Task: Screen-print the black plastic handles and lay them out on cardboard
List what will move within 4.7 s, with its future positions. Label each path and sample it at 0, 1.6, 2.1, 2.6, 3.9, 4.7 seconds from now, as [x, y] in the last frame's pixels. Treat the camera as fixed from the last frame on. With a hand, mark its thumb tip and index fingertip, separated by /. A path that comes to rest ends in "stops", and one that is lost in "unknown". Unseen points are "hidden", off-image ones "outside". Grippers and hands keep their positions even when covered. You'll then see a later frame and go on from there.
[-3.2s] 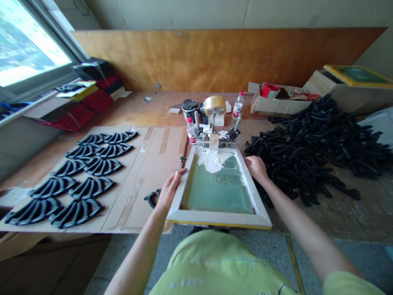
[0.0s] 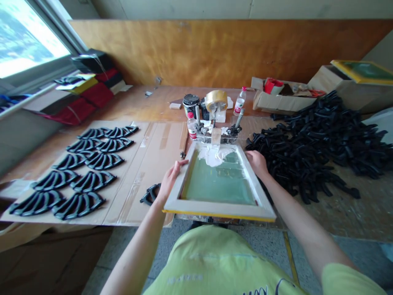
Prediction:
screen-printing frame with green mesh: [217, 178] [224, 144] [218, 143] [218, 143] [216, 181] [226, 141]
small wooden squeegee: [216, 136] [216, 136] [216, 136] [216, 136] [219, 166] [213, 131]
black plastic handle: hidden [218, 167] [156, 198] [139, 203] stops
black plastic handle: hidden hidden hidden [226, 168] hidden [135, 209]
left hand: [180, 163]/[187, 162] [176, 141]/[184, 141] [159, 201]/[167, 203] [155, 180]/[156, 188] [190, 181]/[188, 176] [171, 138]/[184, 139]
right hand: [243, 152]/[241, 147] [232, 161]/[231, 157] [239, 176]/[239, 175] [227, 170]/[225, 168] [221, 166]/[218, 168] [236, 153]/[236, 151]

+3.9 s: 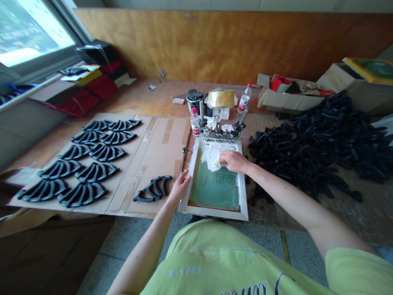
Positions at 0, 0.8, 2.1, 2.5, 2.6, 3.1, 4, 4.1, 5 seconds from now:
screen-printing frame with green mesh: [217, 178] [229, 137] [229, 136] [220, 166] [217, 178] [216, 178] [226, 151] [230, 136] [215, 135]
small wooden squeegee: [222, 161] [218, 126] [218, 126] [218, 126] [218, 126] [217, 163] [224, 125] [224, 125] hidden
black plastic handle: [165, 184] [165, 184] [165, 184] [165, 184] [165, 184] [165, 184] hidden hidden [156, 179]
black plastic handle: hidden hidden [219, 164] hidden hidden hidden [220, 165] [220, 165] [135, 218]
left hand: [191, 176]/[189, 171] [174, 132]/[187, 134] [166, 150]/[172, 149] [176, 150]/[189, 154] [187, 172]/[188, 166] [191, 178]/[187, 172] [175, 138]/[184, 137] [176, 129]/[186, 130] [134, 212]/[143, 216]
right hand: [223, 162]/[220, 165] [238, 150]/[239, 149] [225, 166]/[219, 164] [241, 157]/[236, 151] [243, 145]/[241, 138] [222, 163]/[219, 166] [252, 132]/[250, 129] [243, 148]/[242, 145] [155, 197]/[157, 192]

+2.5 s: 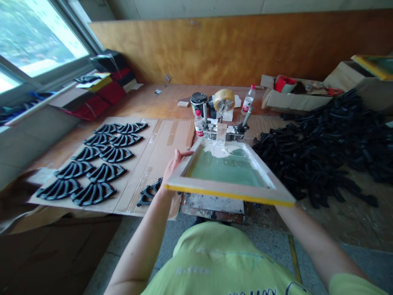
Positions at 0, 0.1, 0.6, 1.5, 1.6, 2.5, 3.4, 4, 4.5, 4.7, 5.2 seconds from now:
screen-printing frame with green mesh: [223, 168] [221, 180] [220, 180] [230, 153] [234, 137] [219, 137] stops
small wooden squeegee: [222, 132] [222, 132] [221, 164] [228, 126] stops
black plastic handle: [163, 186] [163, 186] [163, 186] hidden hidden [156, 185] [154, 181] [153, 177] [152, 175] [152, 174] [158, 152]
black plastic handle: [157, 190] [157, 190] [157, 190] [157, 190] [157, 190] [157, 190] [153, 187] [150, 179] [149, 176] [149, 176] [156, 153]
black plastic handle: [147, 193] [147, 193] [147, 193] [147, 193] [147, 193] [147, 193] [141, 192] [140, 180] [138, 177] [138, 175] [147, 151]
black plastic handle: [145, 201] [145, 201] [145, 201] [145, 201] [145, 201] [145, 201] [138, 198] [133, 181] [131, 179] [130, 176] [142, 151]
black plastic handle: hidden hidden hidden [224, 166] [224, 166] [140, 217] [131, 208] [125, 185] [122, 183] [122, 181] [135, 153]
left hand: [181, 152]/[193, 155] [191, 173]/[192, 167] [195, 179]/[191, 173] [180, 140]/[188, 139] [181, 132]/[190, 132] [140, 212]/[149, 216] [151, 200]/[150, 198] [147, 186]/[145, 183] [151, 183]/[144, 178] [151, 184]/[149, 179] [161, 164]/[159, 158]
right hand: [245, 158]/[240, 153] [247, 147]/[245, 140] [226, 165]/[223, 168] [256, 133]/[254, 131] [247, 149]/[246, 147] [160, 198]/[162, 192] [157, 192]/[159, 189] [156, 189]/[155, 184] [156, 189]/[155, 185] [158, 186]/[156, 185] [161, 163]/[163, 161]

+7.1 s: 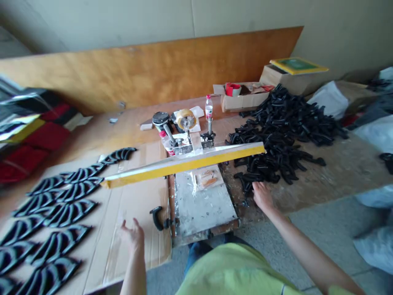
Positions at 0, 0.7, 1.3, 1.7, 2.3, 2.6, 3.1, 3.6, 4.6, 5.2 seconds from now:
screen-printing frame with green mesh: [192, 162] [192, 162] [194, 157] [194, 157] [199, 191] [202, 195] [202, 194] [203, 196] [199, 153] [199, 153]
small wooden squeegee: [196, 142] [196, 142] [196, 142] [196, 142] [196, 142] [194, 157] [199, 183] [193, 170] [192, 140] [192, 140]
black plastic handle: hidden [213, 173] [204, 177] [202, 177] hidden hidden hidden hidden [145, 223] [147, 222]
right hand: [255, 190]/[251, 187] [215, 170]/[218, 170] [202, 184]/[201, 176] [199, 179]/[197, 168] [222, 162]/[220, 162] [202, 156]/[199, 147] [204, 181]/[203, 183] [196, 173]/[191, 167] [235, 174]/[240, 172] [203, 182]/[200, 181]

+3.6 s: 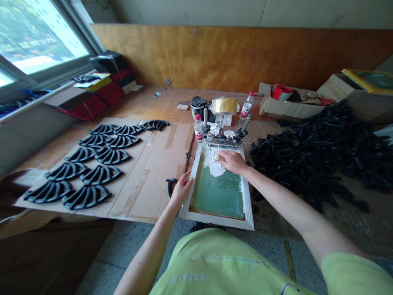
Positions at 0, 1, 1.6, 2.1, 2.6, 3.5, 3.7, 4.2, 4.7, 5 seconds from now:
screen-printing frame with green mesh: [219, 185] [229, 145] [229, 145] [219, 183] [218, 183] [229, 162] [233, 146] stops
small wooden squeegee: [219, 158] [225, 132] [225, 132] [225, 132] [221, 172] [229, 135] stops
black plastic handle: hidden hidden [222, 170] hidden hidden hidden [223, 170] [162, 186] stops
black plastic handle: hidden hidden hidden hidden hidden hidden hidden hidden [259, 174] [222, 171]
left hand: [193, 178]/[192, 173] [170, 183]/[173, 194] [180, 141]/[185, 145] [191, 178]/[191, 173] [193, 183]/[192, 178] [182, 149]/[191, 149] [185, 141]/[194, 143] [171, 188]/[176, 197] unknown
right hand: [218, 163]/[215, 156] [254, 179]/[259, 179] [220, 173]/[218, 171] [246, 155]/[245, 148] [225, 171]/[221, 173] [249, 142]/[248, 139] [238, 164]/[237, 160] [251, 193]/[240, 188] [250, 176]/[251, 172] [220, 169]/[215, 161]

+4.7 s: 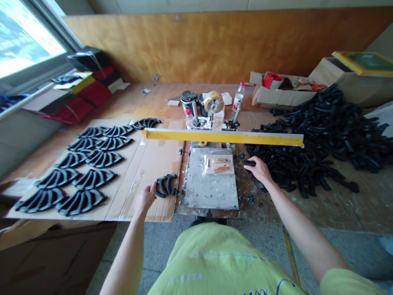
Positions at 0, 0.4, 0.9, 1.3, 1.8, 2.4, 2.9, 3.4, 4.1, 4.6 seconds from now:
screen-printing frame with green mesh: [220, 137] [220, 137] [216, 170] [212, 176] [212, 176] [222, 138] [222, 136] [222, 136] [215, 170] [214, 177]
small wooden squeegee: [217, 123] [217, 123] [217, 123] [211, 149] [209, 163] [210, 126] [210, 126] [210, 126] [210, 126] [205, 159]
black plastic handle: [251, 164] [215, 164] hidden hidden hidden [215, 164] [184, 183] [148, 194] [145, 194] [145, 194]
right hand: [244, 167]/[245, 162] [214, 162]/[209, 155] [239, 148]/[236, 146] [215, 150]/[213, 149] [218, 163]/[215, 164] [240, 141]/[239, 140] [225, 172]/[220, 171] [244, 161]/[245, 158] [239, 150]/[235, 148] [217, 159]/[215, 159]

